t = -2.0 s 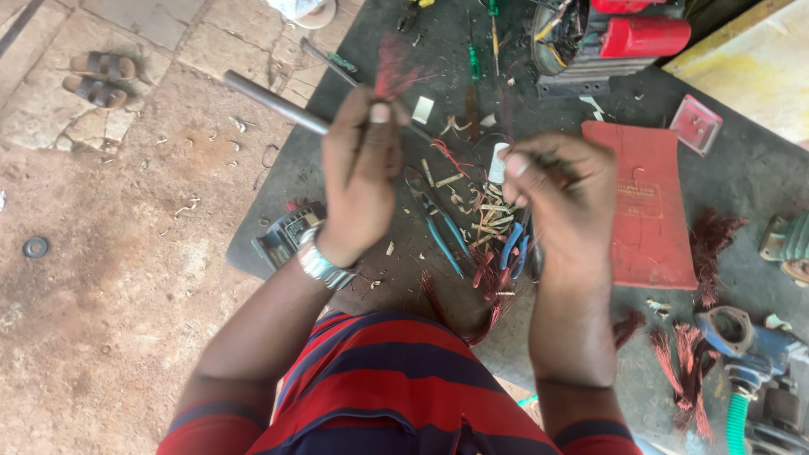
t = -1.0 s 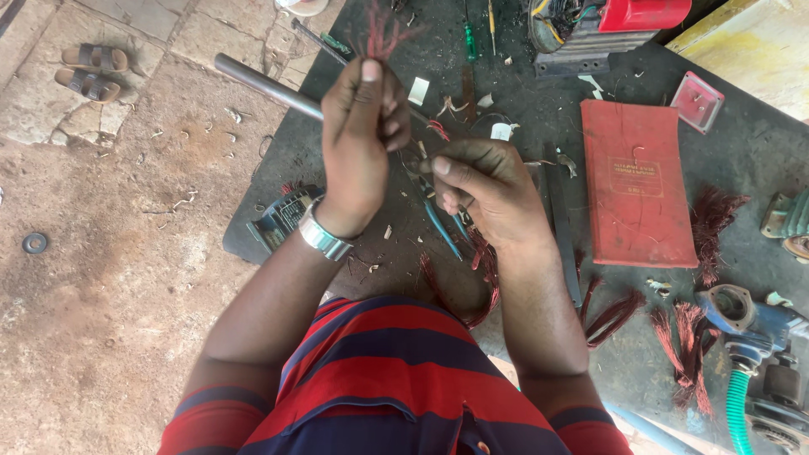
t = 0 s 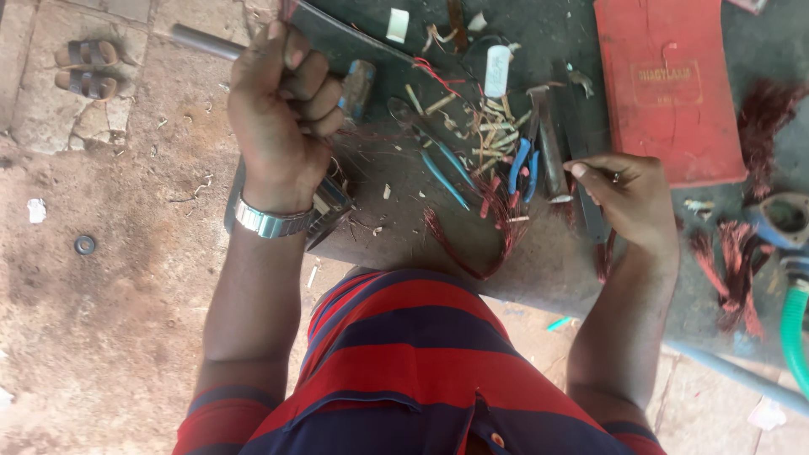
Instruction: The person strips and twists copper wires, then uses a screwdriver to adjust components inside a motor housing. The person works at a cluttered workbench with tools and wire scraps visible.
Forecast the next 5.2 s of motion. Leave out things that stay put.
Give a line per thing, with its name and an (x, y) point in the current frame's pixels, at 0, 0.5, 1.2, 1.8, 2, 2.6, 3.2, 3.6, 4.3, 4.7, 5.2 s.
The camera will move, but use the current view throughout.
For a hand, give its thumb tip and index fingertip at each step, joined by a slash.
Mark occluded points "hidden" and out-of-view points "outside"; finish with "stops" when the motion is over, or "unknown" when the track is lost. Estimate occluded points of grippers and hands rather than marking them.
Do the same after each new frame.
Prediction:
thin bundle of copper wire strands: (286, 15) (387, 44) (207, 44) (218, 138) (206, 158) (214, 175) (229, 203) (240, 215) (225, 94) (343, 85) (311, 82)
left hand: (264, 24)/(288, 64) (368, 54)/(380, 100) (196, 39)/(209, 89) (33, 103)/(98, 138) (56, 125)/(88, 181) (145, 175)/(153, 207) (134, 194)/(140, 237) (110, 187)/(140, 233) (219, 121)/(260, 166) (322, 102)/(353, 138) (294, 103)/(323, 132)
right hand: (577, 171)/(572, 164) (494, 154)/(489, 143) (652, 206)/(645, 207) (493, 142)/(494, 119) (582, 150)/(588, 135) (653, 220)/(669, 204) (495, 230)/(492, 219) (548, 178)/(553, 175) (797, 184)/(773, 201) (529, 223)/(510, 224) (454, 208)/(440, 205)

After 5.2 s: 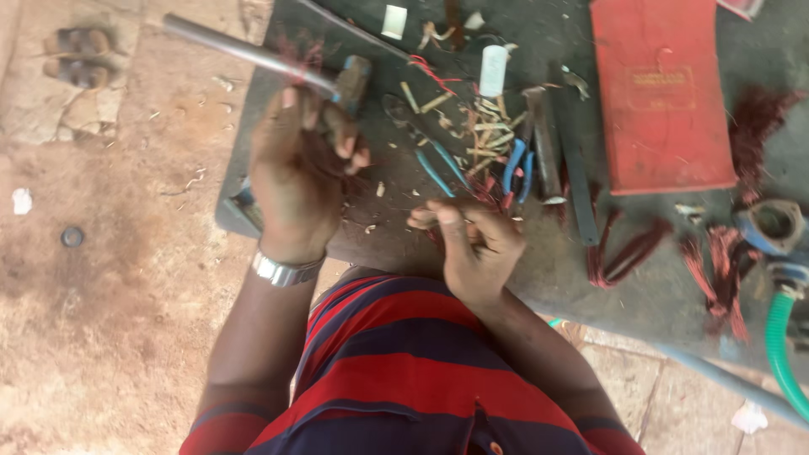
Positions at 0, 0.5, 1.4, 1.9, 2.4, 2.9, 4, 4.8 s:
thin bundle of copper wire strands: (301, 73) (298, 78) (221, 89) (233, 69) (258, 65) (271, 60) (315, 82) (341, 83)
left hand: (283, 94)/(313, 126) (280, 94)/(314, 119) (195, 107)/(249, 141) (221, 89)/(251, 126) (249, 81)/(280, 114) (269, 80)/(291, 104) (305, 100)/(324, 131) (329, 103)/(365, 134)
right hand: (446, 206)/(432, 203) (443, 193)/(432, 198) (560, 124)/(557, 127) (713, 107)/(714, 109) outside (645, 139)/(637, 136) (524, 142)/(513, 139) (419, 306)/(392, 285)

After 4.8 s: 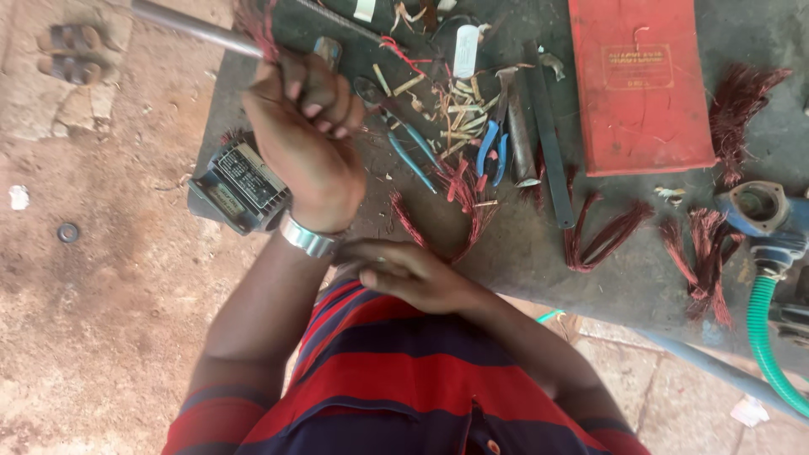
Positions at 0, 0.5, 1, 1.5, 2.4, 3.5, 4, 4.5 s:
thin bundle of copper wire strands: (267, 44) (417, 200) (408, 231) (398, 237) (575, 261) (660, 277) (623, 296) (493, 295)
U-shaped bundle of copper wire: (453, 257) (453, 257) (453, 257) (453, 257) (453, 257) (469, 246) (456, 224) (466, 262)
left hand: (257, 65)/(297, 98) (356, 155)/(371, 185) (378, 170)/(384, 202) (339, 157)/(333, 202) (475, 224)/(483, 218) (471, 264)/(464, 249) (451, 233)/(448, 242) (451, 276)/(455, 276)
right hand: (369, 280)/(343, 259) (510, 140)/(480, 168) (433, 184)/(443, 221) (460, 213)/(438, 239) (561, 272)/(545, 272) (684, 269)/(667, 265) (644, 290)/(627, 288) (510, 280)/(492, 284)

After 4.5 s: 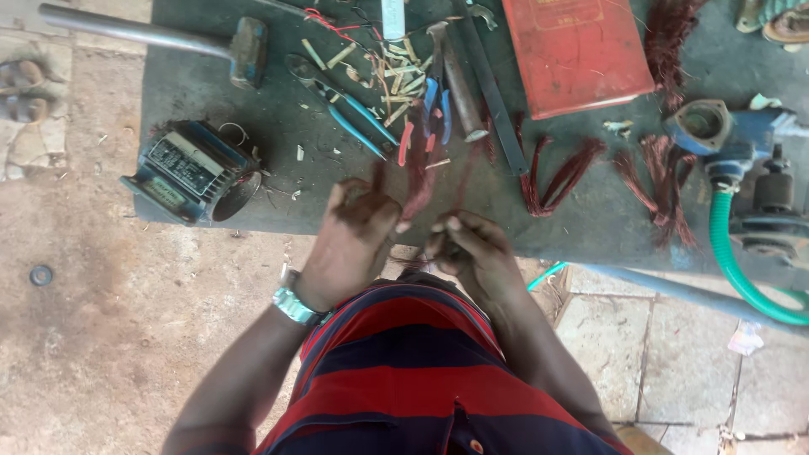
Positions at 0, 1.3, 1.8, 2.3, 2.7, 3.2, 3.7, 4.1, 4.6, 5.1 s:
thin bundle of copper wire strands: (442, 240) (414, 205) (380, 216) (421, 245) (411, 250) (389, 249) (403, 245) (389, 268) (383, 270) (410, 266)
left hand: (392, 224)/(396, 222) (390, 231)/(395, 227) (352, 222)/(377, 238) (407, 252)/(405, 207) (348, 219)/(395, 191) (392, 198)/(376, 209) (398, 211)/(379, 240) (377, 202)/(362, 235) (382, 202)/(373, 226) (367, 223)/(369, 226)
right hand: (456, 222)/(440, 230) (428, 183)/(406, 188) (419, 224)/(395, 237) (485, 196)/(463, 215) (466, 194)/(450, 210) (435, 197)/(430, 219) (448, 182)/(448, 223) (465, 181)/(454, 216) (445, 187)/(437, 209) (515, 179)/(507, 213)

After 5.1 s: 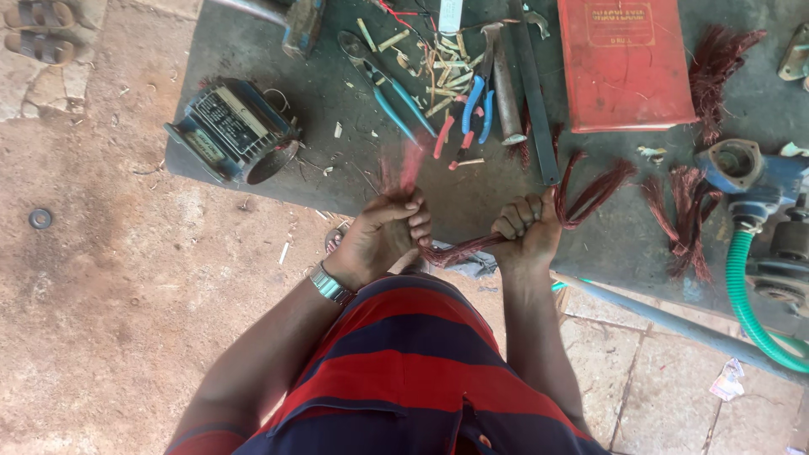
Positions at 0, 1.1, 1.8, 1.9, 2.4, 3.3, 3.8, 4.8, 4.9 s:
thin bundle of copper wire strands: (440, 255) (435, 246) (457, 236) (464, 236) (449, 236) (463, 231) (456, 239) (431, 213) (424, 221)
left hand: (412, 203)/(412, 207) (418, 213)/(423, 239) (437, 241)/(434, 253) (444, 243)/(441, 252) (439, 239)/(441, 242) (439, 242)/(449, 229) (435, 241)/(434, 249) (406, 229)/(426, 204) (420, 237)/(435, 223)
right hand: (552, 186)/(539, 218) (498, 194)/(488, 218) (515, 202)/(512, 189) (486, 216)/(480, 199) (459, 230)/(470, 224) (508, 233)/(505, 222) (481, 269)/(481, 265) (462, 239)/(464, 204) (431, 263)/(422, 207)

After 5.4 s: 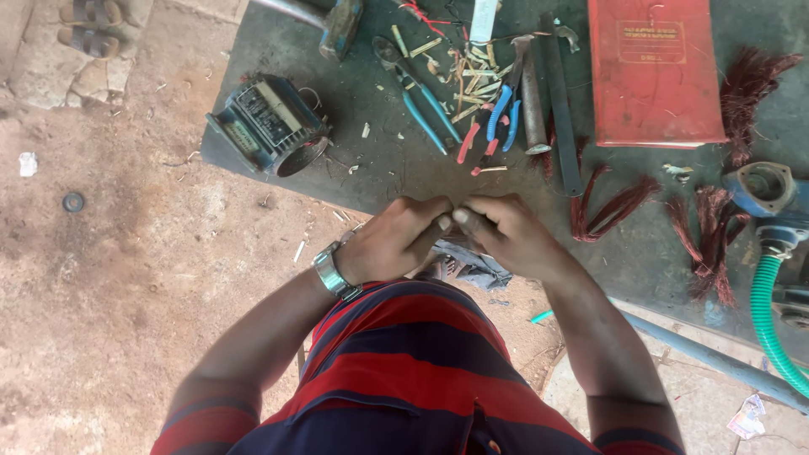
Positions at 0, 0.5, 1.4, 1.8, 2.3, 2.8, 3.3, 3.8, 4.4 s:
thin bundle of copper wire strands: (451, 215) (453, 201) (398, 174) (394, 180) (403, 181) (418, 202) (423, 205) (420, 183) (430, 190)
left hand: (440, 230)/(446, 223) (437, 200)/(437, 206) (381, 113)/(387, 141) (376, 109)/(386, 137) (389, 119)/(395, 147) (414, 147)/(417, 174) (416, 149)/(420, 177) (409, 145)/(419, 160) (441, 225)/(462, 216)
right hand: (457, 216)/(463, 231) (536, 189)/(540, 166) (428, 247)/(418, 238) (429, 254)/(424, 259) (472, 215)/(471, 192) (490, 134)/(487, 129) (500, 136)/(493, 132) (460, 187)/(457, 182) (460, 167)/(462, 168)

